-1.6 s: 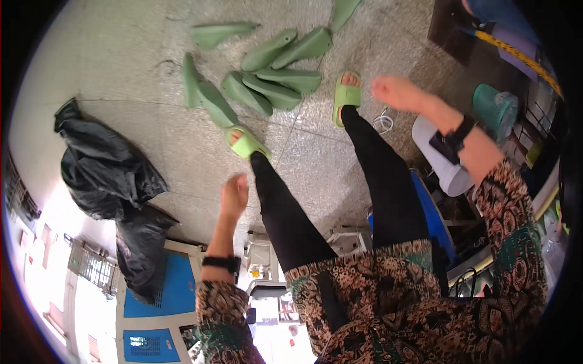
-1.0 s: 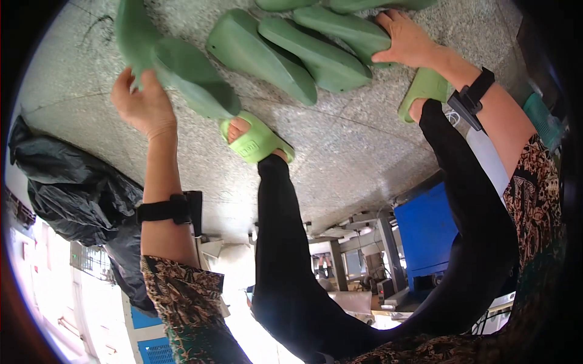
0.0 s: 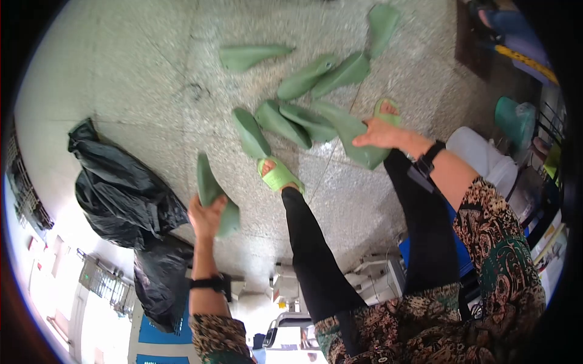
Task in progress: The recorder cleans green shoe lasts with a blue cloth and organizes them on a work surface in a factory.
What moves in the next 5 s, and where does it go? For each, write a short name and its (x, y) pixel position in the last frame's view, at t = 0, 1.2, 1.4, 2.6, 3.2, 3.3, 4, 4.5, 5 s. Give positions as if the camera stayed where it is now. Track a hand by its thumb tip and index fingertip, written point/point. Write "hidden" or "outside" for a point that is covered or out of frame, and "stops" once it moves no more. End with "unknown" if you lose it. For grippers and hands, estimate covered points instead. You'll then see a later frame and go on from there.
blue cloth: hidden (536, 235) (536, 235) (537, 229) (533, 229) (531, 229) (539, 216) (540, 219) (554, 219)
green shoe last: (215, 194) (552, 235) (544, 235) (544, 225) (544, 225) (544, 225) (544, 225) (541, 216) (545, 229)
green shoe last: (351, 134) (536, 229) (531, 236) (529, 223) (532, 222) (532, 222) stops
left hand: (218, 197)/(209, 197) (556, 219)/(544, 215) (547, 222)/(538, 222) (521, 233)/(529, 214) (525, 228)/(532, 214) (526, 226)/(533, 213) (523, 233)/(529, 217) (532, 218)/(536, 205) (541, 222)/(541, 214)
right hand: (354, 143)/(363, 135) (538, 236)/(529, 226) (533, 243)/(525, 233) (531, 227)/(535, 227) (529, 225)/(528, 226) (529, 224)/(527, 227) (535, 213)/(536, 215) (534, 217)/(537, 216) (548, 216)/(551, 213)

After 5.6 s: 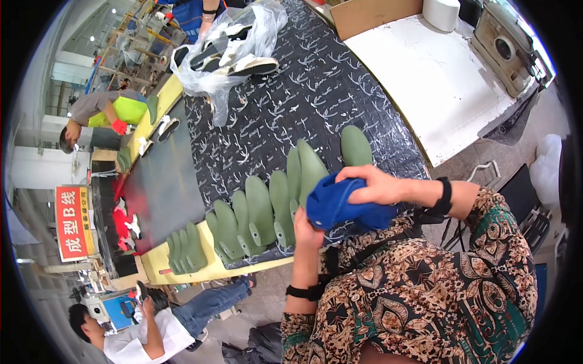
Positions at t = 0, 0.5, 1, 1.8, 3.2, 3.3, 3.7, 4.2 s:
blue cloth: (342, 204) (373, 115) (372, 141) hidden hidden hidden hidden hidden
green shoe last: (312, 173) (331, 163) (194, 134) stops
green shoe last: hidden hidden hidden (359, 316) (359, 316) (359, 316) (360, 320) (288, 340)
green shoe last: hidden hidden hidden (339, 303) (339, 303) (339, 303) (333, 304) (252, 327)
left hand: (306, 202)/(311, 190) (349, 192)/(332, 176) (342, 222)/(334, 211) (415, 276)/(415, 273) (374, 311)/(376, 318) (361, 313)/(366, 319) (360, 318)/(363, 316) (287, 342)/(290, 334)
right hand: (352, 202)/(338, 188) (380, 124)/(382, 99) (377, 131)/(377, 114) (238, 215)/(228, 211) (334, 291)/(328, 290) (335, 292)/(327, 293) (336, 305)/(334, 292) (249, 323)/(264, 323)

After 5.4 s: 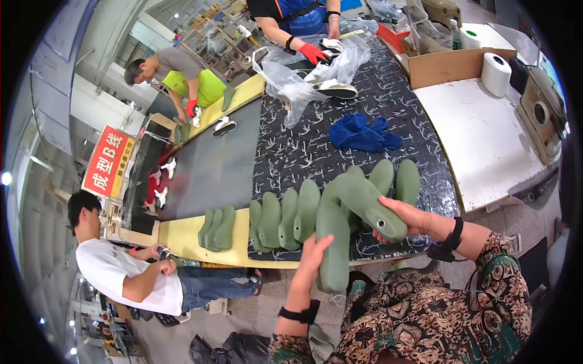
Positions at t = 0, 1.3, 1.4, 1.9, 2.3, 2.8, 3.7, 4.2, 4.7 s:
blue cloth: (363, 134) (314, 143) (317, 143) (355, 134) (342, 133) stops
green shoe last: (332, 241) (284, 155) stops
green shoe last: (369, 206) (311, 156) (309, 156) (304, 150) stops
green shoe last: (256, 226) (256, 226) (256, 226) (256, 226) (256, 226) (256, 226) (257, 220) (223, 224) (222, 229)
green shoe last: (270, 219) (270, 219) (270, 219) (270, 219) (270, 219) (270, 219) (274, 218) (271, 219) (252, 223)
green shoe last: (225, 227) (225, 227) (225, 227) (225, 227) (225, 227) (231, 222) (212, 234) stops
green shoe last: (214, 229) (214, 229) (214, 229) (214, 229) (214, 229) (216, 226) (203, 236) stops
green shoe last: (205, 227) (205, 227) (205, 227) (205, 227) (205, 227) (207, 229) (194, 234) stops
left hand: (331, 236)/(333, 232) (317, 159)/(305, 163) (316, 158)/(305, 162) (272, 220)/(261, 217) (271, 233)/(256, 229) (234, 233)/(225, 237) (277, 239)/(263, 227) (235, 239)/(223, 230) (261, 234)/(251, 231)
right hand: (381, 194)/(370, 219) (316, 140)/(323, 128) (315, 140)/(322, 130) (361, 134)/(366, 118) (358, 162)/(356, 147) (371, 207)/(367, 196) (282, 202)/(287, 187) (272, 209)/(285, 191) (281, 198)/(289, 200)

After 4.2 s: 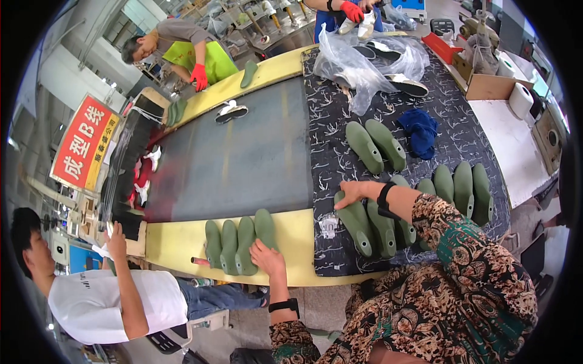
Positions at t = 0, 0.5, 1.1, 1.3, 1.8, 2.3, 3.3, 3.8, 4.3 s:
green shoe last: (364, 147) (364, 147) (364, 147) (364, 147) (364, 147) (349, 140) (294, 240) stops
green shoe last: (386, 144) (386, 144) (386, 144) (386, 144) (386, 144) (371, 139) (339, 205) (343, 205) (327, 151)
green shoe last: (355, 223) (351, 230) (287, 153) (279, 126) (274, 97) stops
left hand: (276, 249)/(260, 239) (316, 242)/(301, 238) (335, 242)/(316, 240) (336, 244)/(318, 244) (330, 242)/(312, 239) (370, 160)/(353, 147) (342, 224)/(330, 221) (322, 215)/(310, 206) (342, 206)/(318, 200)
right hand: (337, 210)/(343, 189) (356, 197)/(362, 199) (299, 164)/(300, 163) (288, 136)/(288, 135) (345, 151)/(340, 142) (373, 158)/(385, 150) (327, 190)/(332, 175) (364, 178)/(366, 189) (349, 143)/(346, 146)

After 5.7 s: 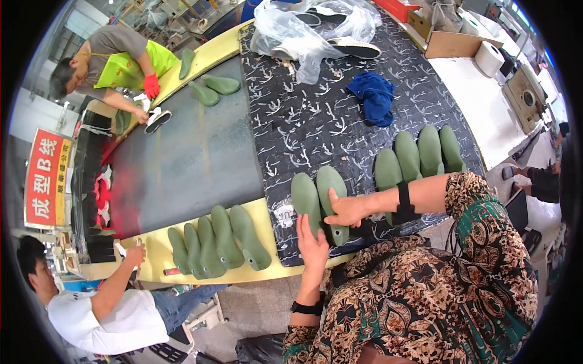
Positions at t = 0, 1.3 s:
green shoe last: (306, 202) (276, 232)
green shoe last: (332, 202) (264, 104)
left hand: (319, 231)/(304, 214) (324, 195)/(307, 187)
right hand: (329, 218)/(336, 186) (282, 103)/(285, 107)

